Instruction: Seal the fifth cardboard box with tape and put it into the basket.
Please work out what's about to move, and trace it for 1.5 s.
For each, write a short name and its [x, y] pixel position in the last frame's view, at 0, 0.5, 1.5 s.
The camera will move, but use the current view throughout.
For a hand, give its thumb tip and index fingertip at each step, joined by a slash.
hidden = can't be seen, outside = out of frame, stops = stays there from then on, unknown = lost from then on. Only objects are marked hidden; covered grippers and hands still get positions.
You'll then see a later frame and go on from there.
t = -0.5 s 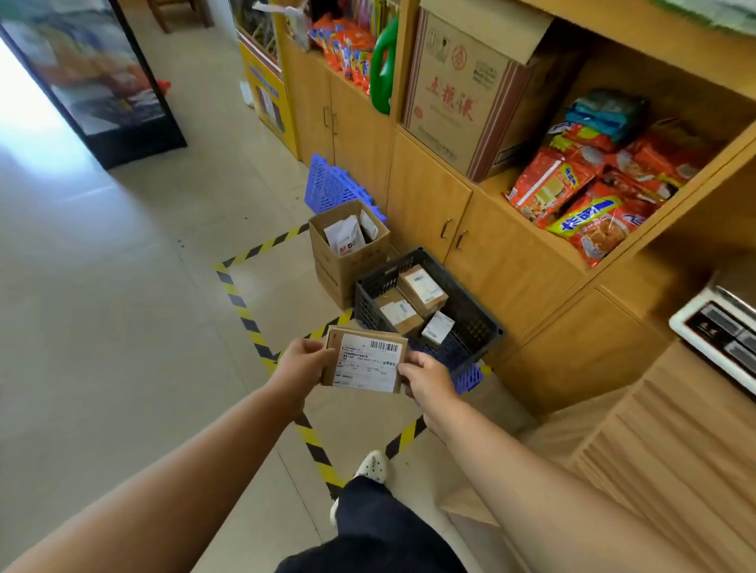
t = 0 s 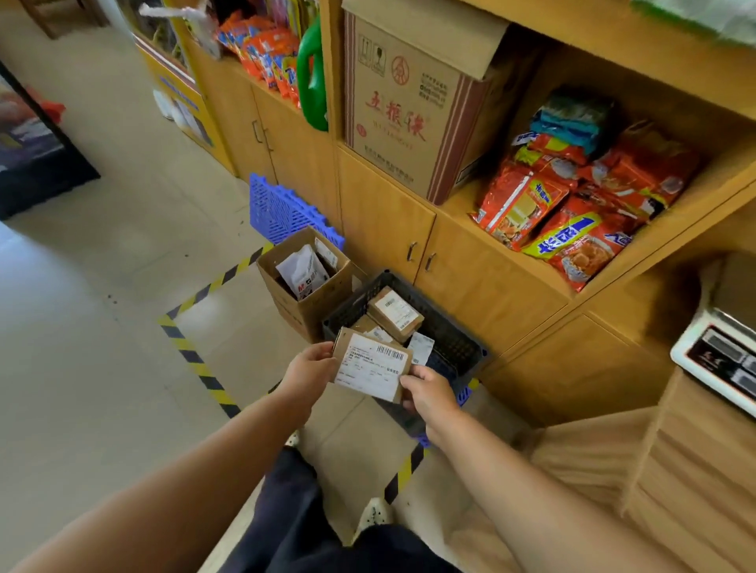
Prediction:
small cardboard box with white shipping label: [371, 365] [375, 299] [371, 321]
left hand: [338, 362]/[342, 349] [355, 280]/[367, 282] [358, 321]/[362, 313]
right hand: [403, 378]/[396, 369] [387, 313]/[389, 313] [372, 330]/[375, 327]

